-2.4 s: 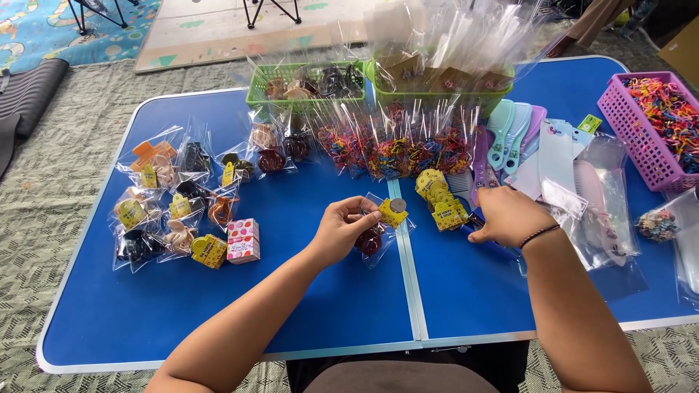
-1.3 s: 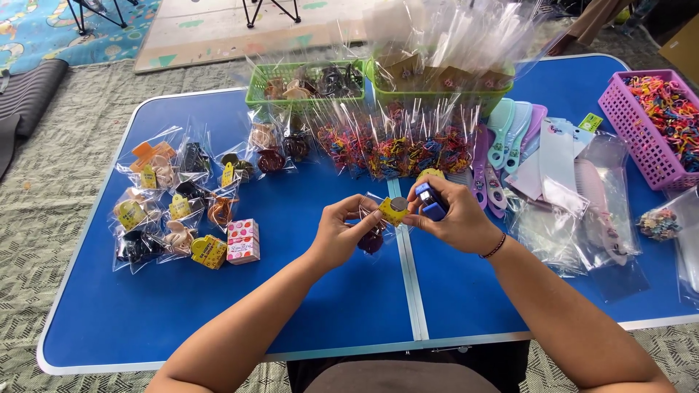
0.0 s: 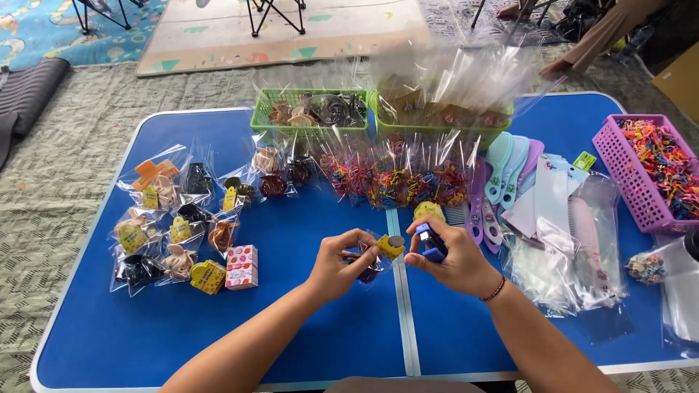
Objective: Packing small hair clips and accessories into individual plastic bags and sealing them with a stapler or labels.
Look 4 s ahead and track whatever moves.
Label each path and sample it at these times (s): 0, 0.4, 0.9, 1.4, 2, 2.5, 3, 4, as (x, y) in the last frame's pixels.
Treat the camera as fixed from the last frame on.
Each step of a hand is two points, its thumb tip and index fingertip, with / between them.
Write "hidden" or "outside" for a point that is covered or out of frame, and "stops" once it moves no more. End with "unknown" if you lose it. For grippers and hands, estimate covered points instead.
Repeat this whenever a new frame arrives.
bagged dark red hair clip with yellow tag: (369, 263) (373, 265) (377, 265) (384, 271) (385, 272) (388, 272) (386, 270) (372, 268)
blue stapler: (431, 243) (430, 242) (411, 261) (402, 262) (401, 263) (402, 264) (400, 259) hidden
left hand: (378, 247)/(378, 250) (383, 250)/(384, 254) (382, 260)/(383, 263) (387, 270)/(390, 267) (389, 271)/(389, 270) (389, 273)/(389, 270) (386, 270)/(387, 267) (381, 244)/(381, 247)
right hand: (402, 257)/(406, 240) (404, 256)/(411, 229) (394, 276)/(396, 241) (394, 276)/(397, 249) (397, 276)/(397, 252) (399, 274)/(396, 253) (397, 273)/(396, 248) (392, 255)/(387, 254)

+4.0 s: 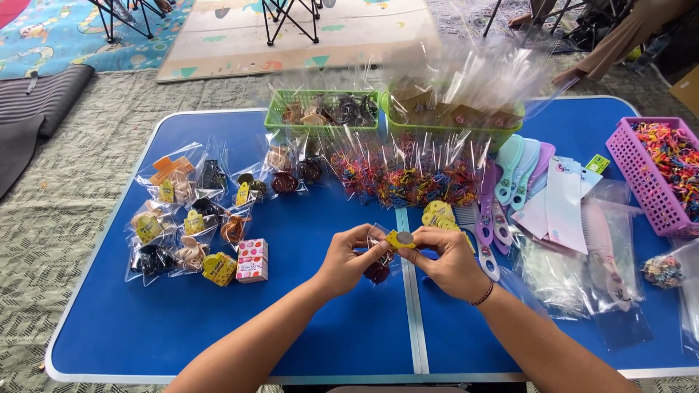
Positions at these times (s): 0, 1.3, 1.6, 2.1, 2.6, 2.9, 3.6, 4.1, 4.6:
bagged dark red hair clip with yellow tag: (379, 264) (385, 269) (386, 268) (384, 272) (385, 276) (386, 274) (394, 272) (221, 202) (197, 226)
left hand: (388, 240)/(388, 243) (394, 245)/(400, 245) (394, 240)/(402, 241) (393, 246)/(399, 247) (395, 246)/(399, 252) (397, 249)/(398, 249) (400, 275)/(400, 243) (228, 179)/(194, 164) (352, 239)/(354, 220)
right hand: (399, 252)/(394, 250) (401, 254)/(403, 253) (401, 250)/(402, 244) (399, 250)/(402, 256) (403, 259)/(402, 261) (402, 258)/(402, 259) (406, 251)/(406, 250) (421, 234)/(411, 218) (509, 206)/(511, 198)

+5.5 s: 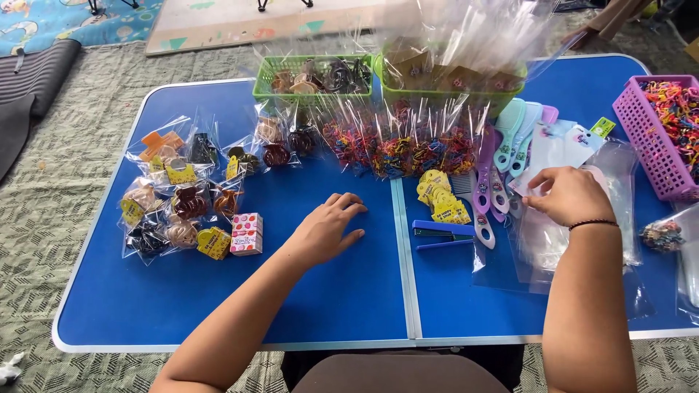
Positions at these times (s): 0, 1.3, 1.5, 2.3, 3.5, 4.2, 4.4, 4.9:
small pink patterned box: (246, 234) (284, 227) (303, 219) (354, 216) (286, 199) (282, 203) stops
left hand: (364, 231)/(367, 209) (297, 235)/(285, 210) (314, 232)/(307, 208) (367, 225)/(357, 199) (298, 207)/(274, 185) (311, 210)/(306, 185) (258, 187)/(256, 168) (206, 217)/(161, 184)
right hand: (523, 196)/(532, 189) (502, 181)/(508, 178) (507, 181)/(511, 178) (419, 215)/(415, 207) (463, 185)/(462, 174) (444, 179)/(443, 162) (445, 178)/(444, 159) (445, 176)/(445, 157)

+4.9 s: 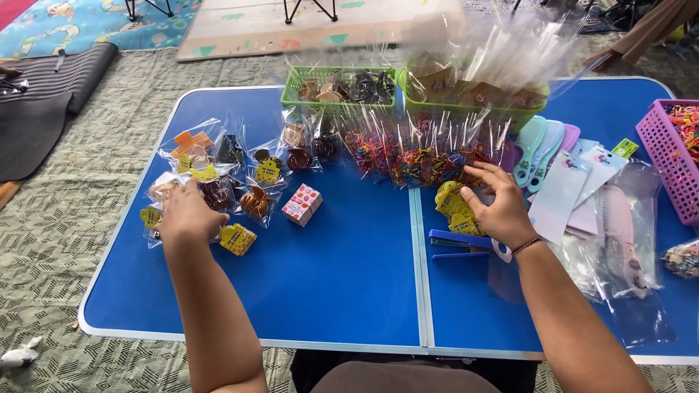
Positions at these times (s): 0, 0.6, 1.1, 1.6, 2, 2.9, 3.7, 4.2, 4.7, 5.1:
bagged dark red hair clip: (298, 159) (298, 159) (309, 128) (401, 244) (403, 250) (395, 244) (389, 245) (379, 247) (378, 245) (380, 252)
yellow label tag: hidden hidden hidden hidden hidden hidden hidden hidden (474, 217) (439, 215)
left hand: (230, 214)/(191, 180) (286, 141)/(259, 121) (306, 121)/(309, 120) (397, 210)/(399, 215) (390, 213)/(401, 207) (398, 219)/(402, 205) (401, 214)/(405, 212) (399, 216)/(401, 221) (395, 217)/(398, 223) (401, 226)/(401, 233)
right hand: (464, 188)/(465, 169) (470, 188)/(468, 171) (469, 188)/(466, 176) (428, 214)/(417, 208) (427, 218)/(421, 210) (420, 227)/(415, 211) (416, 225)/(412, 213) (464, 224)/(471, 210) (484, 208)/(478, 195) (452, 216)/(443, 211)

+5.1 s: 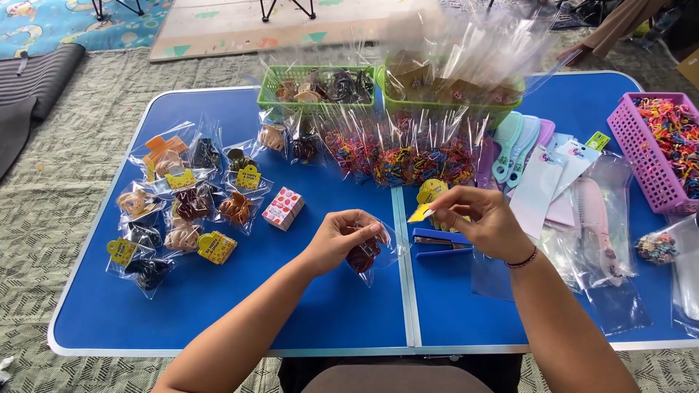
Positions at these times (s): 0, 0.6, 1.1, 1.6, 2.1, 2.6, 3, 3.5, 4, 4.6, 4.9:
yellow label tag: (422, 213) (392, 210) (403, 208) (402, 228) (402, 229) (407, 219) (399, 236) (408, 223) (402, 233) (399, 233) (396, 225)
left hand: (384, 225)/(385, 232) (381, 220)/(383, 223) (377, 221)/(378, 220) (384, 232)/(384, 230) (387, 232)/(386, 229) (374, 221)/(376, 219) (384, 228)/(384, 226) (386, 227)/(386, 225) (386, 223)/(388, 220) (389, 226)/(387, 219) (385, 225)/(381, 225)
right hand: (435, 213)/(426, 208) (400, 236)/(397, 217) (412, 218)/(407, 209) (414, 222)/(406, 214) (415, 222)/(409, 211) (423, 213)/(416, 203) (409, 226)/(400, 219) (416, 215)/(412, 206) (404, 232)/(399, 215) (398, 233)/(395, 216) (399, 226)/(397, 206)

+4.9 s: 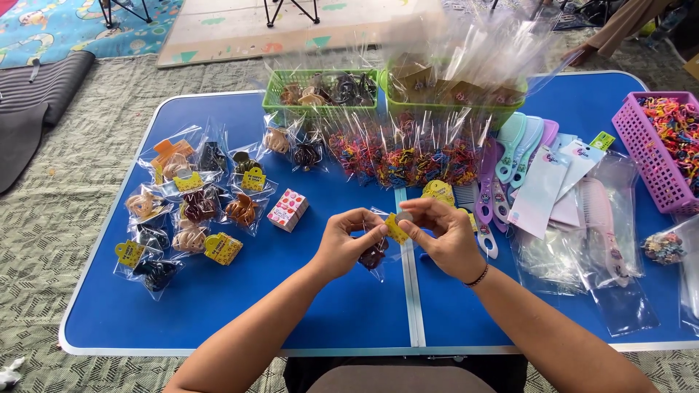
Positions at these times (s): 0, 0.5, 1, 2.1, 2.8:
blue stapler: (428, 247) (428, 247) (428, 247) (425, 217) (408, 245)
bagged dark red hair clip: (372, 251) (373, 247) (372, 246) (364, 231) (382, 249)
yellow label tag: (399, 226) (394, 216) (392, 215) (388, 226) (398, 248)
left hand: (387, 226)/(384, 226) (381, 219)/(381, 220) (380, 217)/(378, 219) (375, 227)/(375, 225) (388, 246)/(391, 245)
right hand: (401, 227)/(399, 207) (402, 227)/(402, 207) (400, 227)/(400, 213) (405, 234)/(411, 201) (402, 255)/(401, 229)

